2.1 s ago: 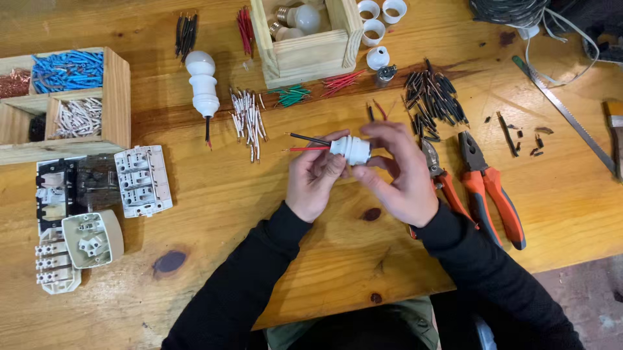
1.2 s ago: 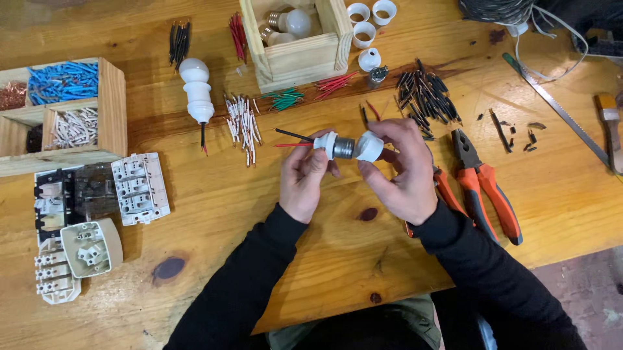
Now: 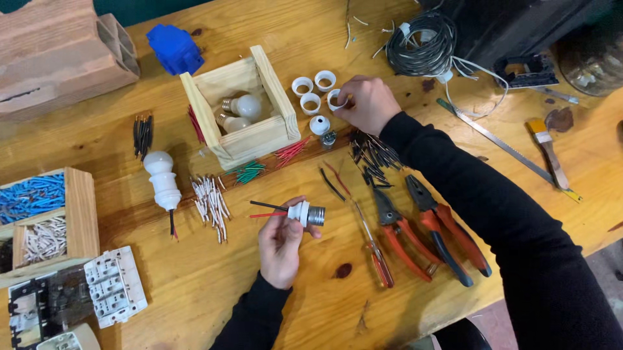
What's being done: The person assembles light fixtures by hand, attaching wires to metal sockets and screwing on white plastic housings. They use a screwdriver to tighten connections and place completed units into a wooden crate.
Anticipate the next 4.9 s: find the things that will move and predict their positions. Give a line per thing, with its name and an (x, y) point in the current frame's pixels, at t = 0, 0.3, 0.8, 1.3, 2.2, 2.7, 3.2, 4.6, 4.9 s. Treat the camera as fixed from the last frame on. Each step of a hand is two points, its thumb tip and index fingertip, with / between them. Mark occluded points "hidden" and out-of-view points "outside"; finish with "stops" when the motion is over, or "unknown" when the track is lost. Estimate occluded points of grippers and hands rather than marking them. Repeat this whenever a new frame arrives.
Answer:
white plastic socket cap: (299, 213) (299, 214) (297, 214) (296, 215) (291, 222) (257, 210) (232, 209) (312, 249) (317, 245)
threaded metal socket: (316, 216) (316, 217) (314, 217) (313, 218) (318, 237) (325, 233) (321, 236) hidden hidden
short red wire: (268, 215) (267, 214) (266, 215) (265, 218) (271, 219) (288, 227) (284, 231) hidden (282, 239)
short black wire: (269, 205) (268, 205) (267, 206) (266, 207) (272, 211) (298, 226) stops
left hand: (296, 221)/(303, 199) (295, 223)/(304, 202) (294, 225)/(304, 205) (293, 224)/(300, 200) (300, 232)/(294, 211) (261, 217)/(262, 199) (237, 215)/(234, 201) (319, 248)/(310, 231) (324, 250)/(311, 230)
right hand: (338, 111)/(343, 104) (328, 112)/(334, 103) (331, 110)/(336, 100) (317, 184)/(316, 169) (313, 247)/(319, 232) (317, 243)/(324, 230) (316, 244)/(321, 235) (310, 260)/(311, 239) (323, 251)/(320, 242)

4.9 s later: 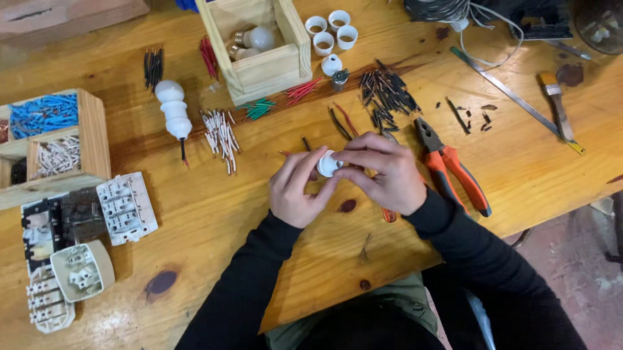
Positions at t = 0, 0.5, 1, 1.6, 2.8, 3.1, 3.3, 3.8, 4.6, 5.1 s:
white plastic socket cap: (329, 163) (362, 55) (355, 56) stops
threaded metal socket: hidden (331, 163) (331, 163) (332, 167) (288, 149) (290, 157) (284, 154) stops
short red wire: (288, 154) (288, 154) (288, 154) (304, 160) (283, 123) (288, 134) (286, 136) (282, 141) (275, 149) (276, 149)
short black wire: (307, 145) (307, 145) (307, 145) (307, 145) (307, 145) (307, 145) (307, 145) (306, 151) (320, 126) (320, 126)
left hand: (336, 170)/(325, 147) (312, 153)/(309, 143) (289, 150)/(297, 142) (291, 160)/(297, 154) (300, 156)/(282, 135) (311, 164)/(291, 140) (300, 156)/(289, 143) stops
right hand: (335, 167)/(333, 157) (365, 53)/(365, 47) (352, 56)/(358, 48) (329, 176)/(328, 158) (369, 198)/(373, 171) (370, 197)/(373, 171) (346, 177)/(352, 161) (319, 159)/(330, 163) (345, 125)/(350, 121) (344, 122)/(351, 117)

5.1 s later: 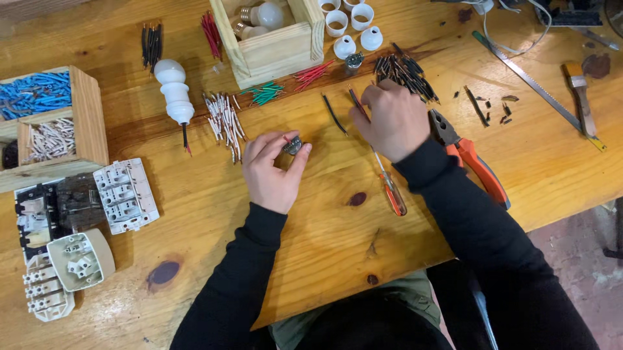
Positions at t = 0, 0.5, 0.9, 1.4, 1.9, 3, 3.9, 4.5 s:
short red wire: (286, 139) (288, 128) (296, 119) (302, 129) (311, 133) (297, 124) (312, 135) (336, 189)
orange-handled screwdriver: (386, 180) (386, 180) (349, 145) (322, 150) (329, 153) (324, 143) (327, 146) (327, 148)
left hand: (307, 146)/(296, 133) (310, 146)/(299, 115) (305, 143)/(292, 119) (300, 143)/(286, 116) (306, 145)/(294, 118) (306, 143)/(291, 120) (306, 145)/(295, 124) (308, 145)/(296, 126)
right hand: (358, 110)/(365, 105) (375, 193)/(384, 169) (358, 163)/(356, 153) (336, 165)/(317, 154) (346, 159)/(324, 169) (343, 158)/(335, 147) (350, 143)/(355, 166) (347, 157)/(342, 152)

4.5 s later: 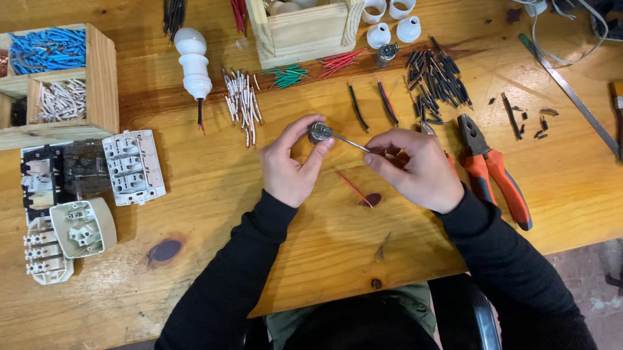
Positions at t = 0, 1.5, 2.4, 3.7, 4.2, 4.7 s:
threaded metal socket: (318, 132) (332, 141) (331, 144) (345, 156) (402, 103) (411, 47)
short red wire: (354, 189) (361, 197) (361, 103) (353, 107) stops
orange-handled screwdriver: (372, 152) (409, 182) stops
left hand: (331, 138)/(321, 116) (344, 152)/(331, 135) (343, 155)/(333, 137) (352, 162)/(348, 139) (344, 155)/(345, 143) (340, 144)/(341, 136)
right hand: (371, 156)/(366, 150) (369, 208)/(368, 194) (367, 105)/(373, 105) (357, 164)/(353, 156) (426, 111)/(415, 104) (423, 45)/(423, 39)

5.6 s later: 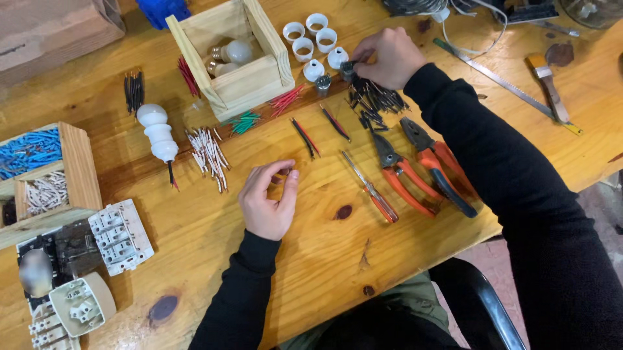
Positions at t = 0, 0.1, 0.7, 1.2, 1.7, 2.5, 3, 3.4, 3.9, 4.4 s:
orange-handled screwdriver: (371, 189) (371, 189) (371, 189) (376, 194) (358, 232) stops
white light bulb: (152, 117) (152, 117) (152, 117) (152, 117) (152, 117) (152, 117) (152, 117) (140, 127) (302, 139) (342, 129)
white lamp holder with wires: (162, 143) (162, 143) (162, 143) (162, 143) (162, 143) (162, 143) (162, 143) (167, 157) (289, 188) (312, 168)
left hand: (293, 171)/(292, 165) (294, 172)/(293, 165) (295, 174)/(292, 167) (304, 184)/(302, 179) (310, 212)/(306, 199) (216, 213)/(208, 208) (196, 213)/(188, 210) (163, 227)/(149, 226) (215, 215)/(193, 212) (303, 205)/(284, 186)
right hand: (358, 65)/(355, 60) (356, 67)/(354, 59) (361, 184)/(363, 170) (378, 202)/(384, 191) (334, 232)/(337, 221) (207, 193)/(196, 179) (135, 149)/(146, 94) (141, 156)/(140, 114) (291, 193)/(269, 128) (327, 181)/(323, 133)

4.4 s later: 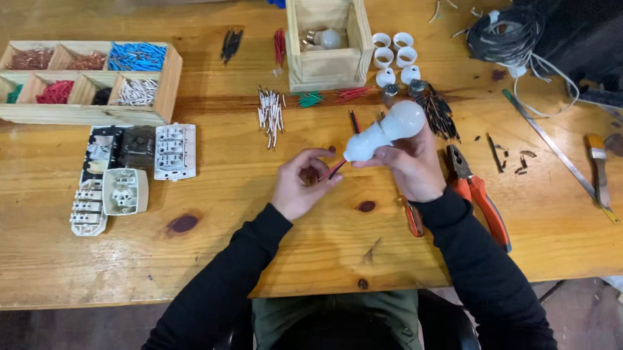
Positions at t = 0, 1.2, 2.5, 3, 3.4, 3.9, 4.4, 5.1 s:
white light bulb: (404, 120) (353, 167) (356, 156) stops
white lamp holder with wires: (365, 144) (322, 157) (320, 152) (320, 153) (321, 153) (322, 155) (318, 154) (316, 154)
left hand: (341, 177)/(331, 155) (330, 147)/(331, 153) (325, 142)/(331, 144) (326, 141)/(331, 144) (327, 142)/(332, 143) (326, 144)/(330, 147) (322, 140)/(328, 152) (318, 140)/(326, 148)
right hand: (376, 156)/(386, 117) (341, 167)/(343, 145) (351, 163)/(346, 146) (346, 168)/(347, 143) (353, 162)/(345, 148) (345, 160)/(343, 145) (348, 168)/(348, 149) (353, 163)/(349, 148)

